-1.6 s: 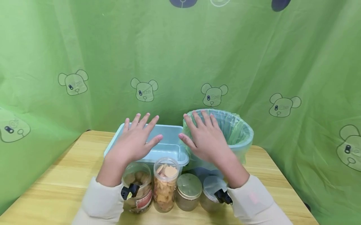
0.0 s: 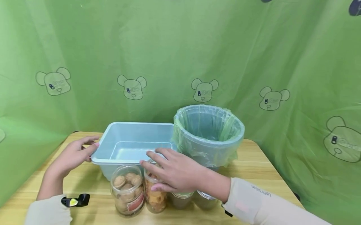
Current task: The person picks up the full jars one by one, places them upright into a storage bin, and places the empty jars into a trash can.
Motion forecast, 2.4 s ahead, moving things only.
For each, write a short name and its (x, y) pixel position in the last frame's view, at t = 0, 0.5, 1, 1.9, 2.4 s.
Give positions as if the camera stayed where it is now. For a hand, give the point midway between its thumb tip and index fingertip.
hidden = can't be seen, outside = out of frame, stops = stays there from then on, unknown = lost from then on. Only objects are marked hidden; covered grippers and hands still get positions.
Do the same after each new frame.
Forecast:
tall clear jar of orange crackers: (156, 189) (156, 189) (156, 188) (158, 190) (157, 166)
right hand: (155, 174) (156, 175) (157, 175) (160, 177) (159, 150)

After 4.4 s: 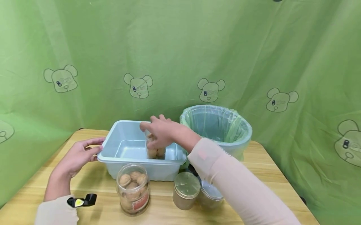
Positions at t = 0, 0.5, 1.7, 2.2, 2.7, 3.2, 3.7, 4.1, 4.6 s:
wide clear cookie jar with red label: (134, 190) (134, 190) (134, 190) (134, 190) (134, 190) (133, 190) (130, 194) (127, 192) (123, 177)
right hand: (156, 139) (155, 143) (148, 142) (138, 157) (131, 175) (128, 186) (128, 190) (123, 187) (117, 169)

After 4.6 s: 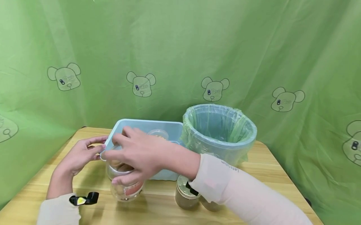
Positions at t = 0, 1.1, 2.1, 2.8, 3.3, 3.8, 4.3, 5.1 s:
wide clear cookie jar with red label: (126, 177) (124, 132) (129, 141) (133, 145) (134, 146) stops
right hand: (119, 169) (119, 122) (124, 135) (132, 143) (132, 145) (132, 146) (130, 145) (137, 127)

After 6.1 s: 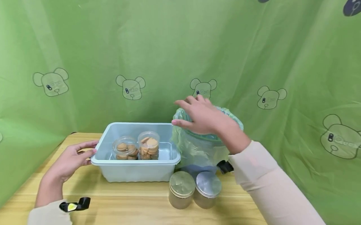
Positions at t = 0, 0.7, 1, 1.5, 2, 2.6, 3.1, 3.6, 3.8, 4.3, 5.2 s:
left hand: (108, 145) (108, 145) (108, 145) (108, 145) (108, 145) (109, 145) (107, 144) (116, 139) (125, 140) (155, 146) (192, 186)
right hand: (182, 113) (220, 111) (231, 113) (245, 115) (249, 121) (249, 124) stops

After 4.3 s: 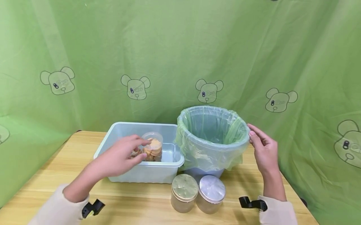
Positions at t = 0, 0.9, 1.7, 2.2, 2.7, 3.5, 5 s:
empty jar with gold lid: (184, 193) (184, 193) (184, 193) (184, 196) (186, 200) (192, 190) (175, 107)
left hand: (158, 148) (195, 190) (203, 192) (202, 194) (203, 199) (209, 191) (193, 101)

